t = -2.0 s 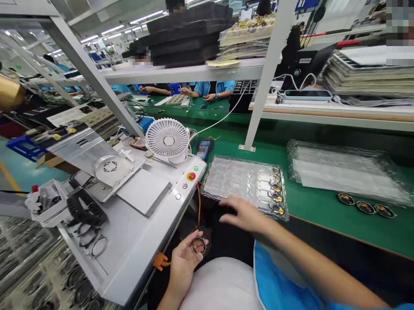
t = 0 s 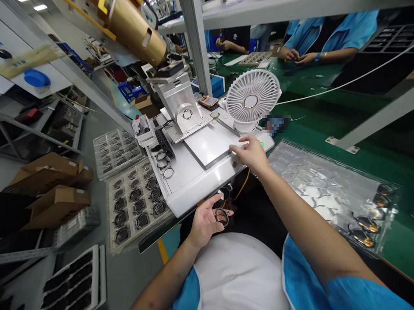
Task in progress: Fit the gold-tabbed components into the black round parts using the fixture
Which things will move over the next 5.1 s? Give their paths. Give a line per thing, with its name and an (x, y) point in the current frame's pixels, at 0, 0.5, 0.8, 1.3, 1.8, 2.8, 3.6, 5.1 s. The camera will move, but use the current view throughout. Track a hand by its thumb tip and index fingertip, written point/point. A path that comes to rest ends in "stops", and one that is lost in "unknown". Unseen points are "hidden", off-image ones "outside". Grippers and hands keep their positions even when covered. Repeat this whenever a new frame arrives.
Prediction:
black round watch housing: (221, 217) (241, 223) (237, 224) (229, 214) (224, 214) (222, 214) (214, 204) (259, 203)
round black display with gold tab: (224, 194) (237, 187) (239, 190) (243, 198) (225, 214) (222, 214) (214, 204) (259, 203)
left hand: (224, 230)/(221, 195) (247, 235)/(241, 196) (244, 241)/(241, 210) (237, 231)/(230, 201) (229, 231)/(220, 200) (229, 229)/(218, 203) (221, 215)/(214, 193) (238, 225)/(229, 196)
right hand: (230, 147)/(238, 145) (235, 186)/(232, 184) (236, 190)/(238, 191) (239, 197)/(244, 199) (224, 215)/(235, 209) (217, 213)/(230, 209) (224, 143)/(234, 148) (265, 201)/(270, 205)

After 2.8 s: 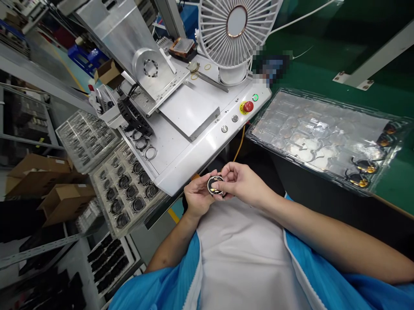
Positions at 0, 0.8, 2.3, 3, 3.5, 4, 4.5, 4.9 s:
black round watch housing: (215, 185) (207, 177) (254, 166) hidden hidden hidden hidden hidden
round black display with gold tab: (215, 185) (207, 177) (254, 166) hidden hidden hidden hidden hidden
black round watch housing: outside outside outside outside outside outside (251, 59) (254, 121)
black round watch housing: hidden hidden hidden hidden (123, 175) (52, 128) outside outside
left hand: (224, 199)/(208, 176) (213, 188)/(202, 167) (233, 193)/(220, 166) (139, 174)/(142, 169) (130, 176)/(136, 181) (63, 141)/(77, 139) outside outside
right hand: (208, 187)/(222, 179) (206, 103)/(220, 108) (259, 165)/(265, 167) unknown

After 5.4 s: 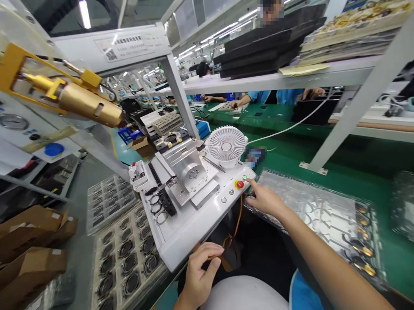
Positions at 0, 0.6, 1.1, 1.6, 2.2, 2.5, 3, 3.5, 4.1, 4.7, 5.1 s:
black round watch housing: (245, 213) (236, 246) (238, 252) (230, 259) (225, 263) (218, 256) (226, 268) (237, 273) (235, 269) (223, 254) (223, 255)
round black display with gold tab: hidden (362, 243) (365, 235) (239, 225) (222, 234) (213, 229) (210, 231) (226, 230) (231, 234) (220, 248) (222, 248)
left hand: (218, 256)/(223, 253) (238, 251)/(233, 232) (241, 258)/(237, 241) (227, 275)/(235, 234) (223, 275)/(223, 229) (216, 267)/(218, 227) (236, 290)/(213, 234) (249, 302)/(233, 243) (245, 292)/(238, 243) (229, 274)/(217, 244) (229, 274)/(216, 245)
right hand: (248, 200)/(245, 182) (258, 246)/(256, 224) (358, 241)/(354, 237) (245, 231)/(236, 231) (230, 233)/(231, 240) (217, 186)/(226, 188) (221, 217)/(226, 219) (231, 230)/(232, 232) (233, 235)/(236, 236) (219, 256)/(232, 252) (223, 257)/(230, 247)

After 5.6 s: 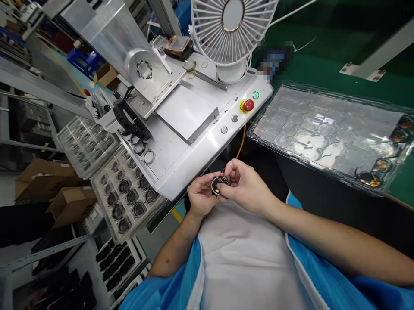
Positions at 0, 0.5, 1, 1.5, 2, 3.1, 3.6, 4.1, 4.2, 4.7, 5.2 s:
black round watch housing: (221, 186) (220, 184) (197, 177) (209, 180) (214, 175) (231, 177) hidden hidden hidden hidden hidden
round black display with gold tab: (221, 186) (220, 184) (197, 177) (209, 180) (214, 175) (231, 177) hidden hidden hidden hidden hidden
black round watch housing: hidden hidden hidden hidden hidden hidden (132, 188) (140, 186) (137, 190) (139, 192) (111, 190)
left hand: (228, 202)/(212, 177) (225, 196)/(211, 177) (197, 186)/(192, 171) (218, 193)/(197, 167) (221, 187)/(200, 165) (230, 192)/(214, 169) (213, 191)/(210, 184) (143, 191)/(149, 192) (142, 191)/(147, 195) (144, 195)/(151, 193) (117, 190)/(128, 184)
right hand: (218, 187)/(227, 178) (210, 186)/(226, 182) (196, 155)/(212, 151) (204, 137)/(220, 139) (209, 179)/(221, 182) (233, 175)/(243, 171) unknown

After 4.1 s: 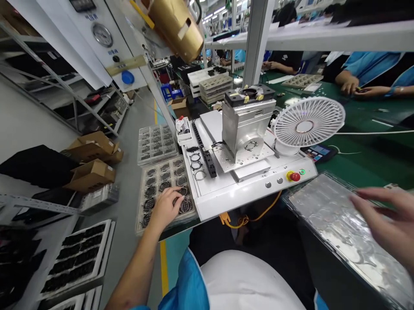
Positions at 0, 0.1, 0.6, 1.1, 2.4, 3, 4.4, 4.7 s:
black round watch housing: (250, 91) (250, 91) (245, 89) (314, 58) hidden (275, 230) (259, 248) (259, 244)
black round watch housing: (182, 191) (180, 193) (181, 195) (178, 184) (243, 84) stops
left hand: (182, 196)/(182, 200) (182, 196)/(181, 202) (181, 200)/(183, 202) (177, 186)/(181, 185) (235, 234)/(235, 230) (271, 238)/(270, 220) (258, 261)/(261, 219) (256, 255)/(260, 215)
right hand: (337, 186)/(340, 182) (318, 165)/(318, 161) (247, 98)/(239, 95) (298, 79)/(298, 68) (289, 192)/(295, 170) (266, 250)/(273, 220) (275, 218)/(267, 208) (273, 222)/(269, 227)

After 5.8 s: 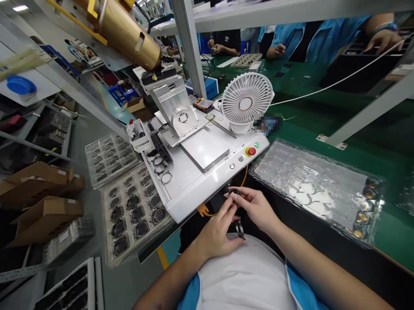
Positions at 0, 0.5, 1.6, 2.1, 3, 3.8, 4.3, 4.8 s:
black round watch housing: (239, 229) (237, 232) (223, 218) (224, 219) (214, 206) (218, 208) stops
round black display with gold tab: (234, 193) (236, 198) (224, 217) (224, 219) (214, 206) (218, 208) stops
left hand: (246, 247)/(239, 203) (244, 249)/(240, 210) (226, 233)/(217, 208) (228, 235)/(217, 207) (215, 215)/(206, 199) (227, 220)/(209, 193) (226, 219)/(211, 195) (228, 219)/(213, 197)
right hand: (231, 196)/(227, 191) (231, 202)/(233, 199) (223, 220)/(233, 213) (222, 219)/(232, 212) (209, 207)/(218, 204) (217, 211)/(228, 212) (219, 213)/(227, 214) (219, 211)/(227, 209)

